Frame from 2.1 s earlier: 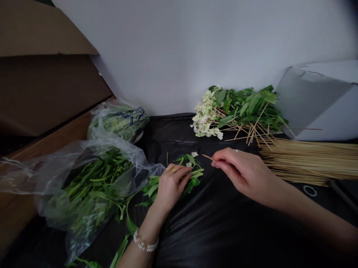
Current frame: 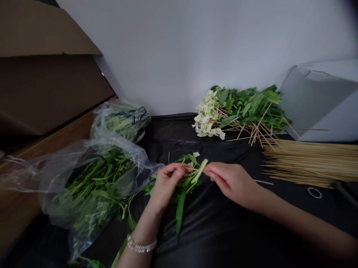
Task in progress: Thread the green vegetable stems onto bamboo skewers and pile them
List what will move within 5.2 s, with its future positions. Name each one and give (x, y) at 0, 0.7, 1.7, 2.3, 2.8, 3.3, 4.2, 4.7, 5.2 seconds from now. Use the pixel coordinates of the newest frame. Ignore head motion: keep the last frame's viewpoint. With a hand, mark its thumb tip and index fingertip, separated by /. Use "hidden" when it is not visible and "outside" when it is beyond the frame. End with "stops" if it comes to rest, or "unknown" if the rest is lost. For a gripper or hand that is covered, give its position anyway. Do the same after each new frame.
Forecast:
bamboo skewer: (198, 170) (199, 180) (197, 165) (198, 167) (209, 173) (226, 216) (205, 168) stops
green stem with long leaf: (187, 186) (193, 194) (192, 190) (192, 189) (194, 195) (217, 231) (200, 196) stops
leafy green stem: hidden (180, 188) (180, 178) (180, 179) (197, 186) (207, 222) (194, 196) stops
short leafy green stem: hidden hidden hidden hidden hidden (196, 182) (182, 182) stops
left hand: (186, 169)/(188, 168) (177, 169)/(181, 160) (182, 166)/(181, 162) (186, 169)/(184, 165) (183, 165)/(186, 163) (197, 180)/(196, 180) (185, 167)/(184, 163) (185, 167)/(182, 165) (185, 167)/(183, 166)
right hand: (209, 174)/(204, 178) (209, 181)/(206, 187) (211, 171)/(199, 166) (209, 173)/(196, 167) (215, 173)/(212, 181) (227, 211)/(224, 224) (213, 172)/(203, 174) (214, 171)/(203, 172) (212, 173)/(201, 172)

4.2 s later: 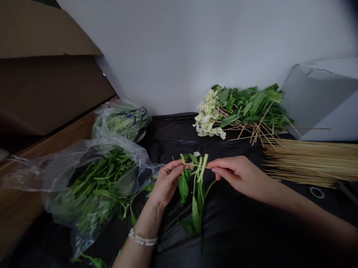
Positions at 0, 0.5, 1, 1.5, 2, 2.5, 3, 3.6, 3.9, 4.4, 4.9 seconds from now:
bamboo skewer: (206, 167) (206, 167) (204, 169) (202, 171) (202, 173) (208, 169) (212, 202) (206, 163) (206, 167) (205, 169) (208, 159)
green stem with long leaf: (201, 195) (202, 195) (201, 197) (201, 198) (201, 199) (201, 195) (207, 219) hidden hidden hidden hidden
short leafy green stem: (183, 181) (183, 181) (182, 183) (181, 184) (181, 186) (189, 186) hidden hidden hidden hidden hidden
thick pale green stem: hidden hidden hidden hidden hidden hidden (198, 174) (180, 165) (180, 165) (183, 165) (193, 163)
left hand: (186, 166)/(185, 162) (186, 166)/(183, 164) (186, 166)/(184, 165) (186, 168)/(185, 168) (188, 170)/(187, 170) (186, 165)/(189, 165) (194, 176)/(198, 173) (182, 164)/(182, 161) (182, 163)/(182, 159) (185, 165)/(184, 161) (157, 156)/(164, 158)
right hand: (214, 171)/(205, 173) (215, 170)/(204, 171) (213, 172)/(202, 171) (212, 176)/(201, 176) (211, 177)/(199, 177) (213, 172)/(207, 176) (219, 201)/(219, 212) (213, 166)/(204, 166) (212, 170)/(203, 170) (211, 171)/(202, 173) (215, 164)/(207, 167)

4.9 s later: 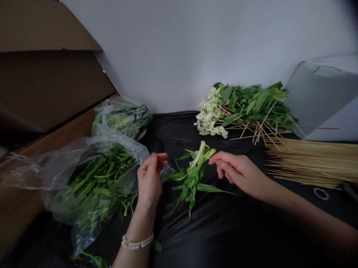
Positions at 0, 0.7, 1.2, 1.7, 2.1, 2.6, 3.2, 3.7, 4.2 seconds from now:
bamboo skewer: (210, 159) (212, 169) (214, 165) (216, 159) (219, 160) (212, 166) (211, 158) (208, 159) (205, 162)
thick pale green stem: (195, 162) (200, 171) (201, 166) (204, 157) (208, 163) (202, 169) hidden hidden hidden
thin leafy green stem: hidden (125, 207) (137, 195) (177, 150) (178, 161) (178, 160) (182, 152) (186, 156) (185, 160)
left hand: (158, 155)/(165, 157) (181, 182)/(188, 178) (114, 214)/(135, 205) (177, 157)/(182, 154) (176, 154)/(179, 150) (180, 156)/(179, 155) (183, 151)/(182, 149) (188, 155)/(186, 152) (189, 157)/(186, 155)
right hand: (218, 164)/(209, 167) (216, 171)/(216, 181) (216, 167)/(215, 178) (219, 159)/(218, 170) (221, 162)/(222, 171) (216, 170)/(215, 174) (216, 161)/(207, 165) (214, 162)/(203, 163) (213, 166)/(202, 166)

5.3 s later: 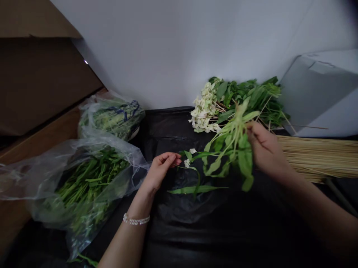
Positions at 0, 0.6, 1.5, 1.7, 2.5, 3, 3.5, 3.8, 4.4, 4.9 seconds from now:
bamboo skewer: hidden (249, 125) (251, 128) (252, 129) (245, 135) (204, 164) (203, 163) (204, 164) (204, 164) (202, 167)
small green sprig: (197, 177) (197, 177) (196, 172) (193, 169) (184, 166) (179, 169) (179, 167) (180, 166) (182, 166) (185, 171)
left hand: (178, 155)/(181, 158) (175, 157)/(177, 155) (180, 167)/(187, 163) (169, 163)/(177, 157) (180, 157)/(175, 151) (182, 158)/(182, 155) (181, 157)/(180, 155) (182, 158)/(180, 155) (183, 159)/(181, 156) (186, 162)/(190, 157)

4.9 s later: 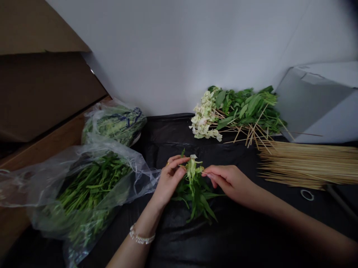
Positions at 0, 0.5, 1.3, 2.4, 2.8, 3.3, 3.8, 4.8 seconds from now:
bamboo skewer: (204, 173) (194, 161) (275, 106) (284, 128) stops
bent green leaf scrap: hidden (194, 185) (194, 185) (194, 185) (190, 182) (207, 168) (208, 168) hidden
left hand: (187, 168)/(191, 162) (172, 157)/(172, 160) (188, 166)/(187, 165) (175, 166)/(179, 158) (184, 176)/(185, 166) (192, 160)/(197, 156) (194, 158)/(196, 159) (86, 189)/(92, 187)
right hand: (209, 175)/(204, 182) (217, 171)/(215, 178) (265, 122)/(264, 116) (218, 199)/(218, 199) (219, 197)/(219, 198) (219, 197)/(217, 197) (220, 196)/(219, 198) (207, 190)/(204, 189)

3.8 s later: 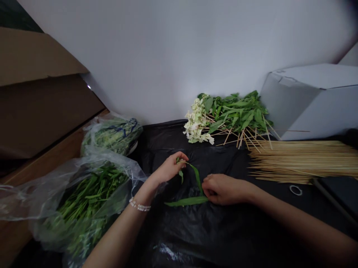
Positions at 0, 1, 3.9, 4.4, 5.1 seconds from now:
bunch of green vegetable stems: (91, 194) (91, 194) (37, 185) (103, 181) (184, 175)
clear plastic bag of greens: (82, 204) (82, 204) (70, 214) (97, 190) (97, 190)
left hand: (186, 162)/(188, 163) (85, 198)/(90, 196) (46, 162)/(37, 164) unknown
right hand: (213, 197)/(211, 199) (200, 193)/(198, 192) (201, 189)/(198, 191) (200, 188)/(198, 191) (204, 187)/(204, 187)

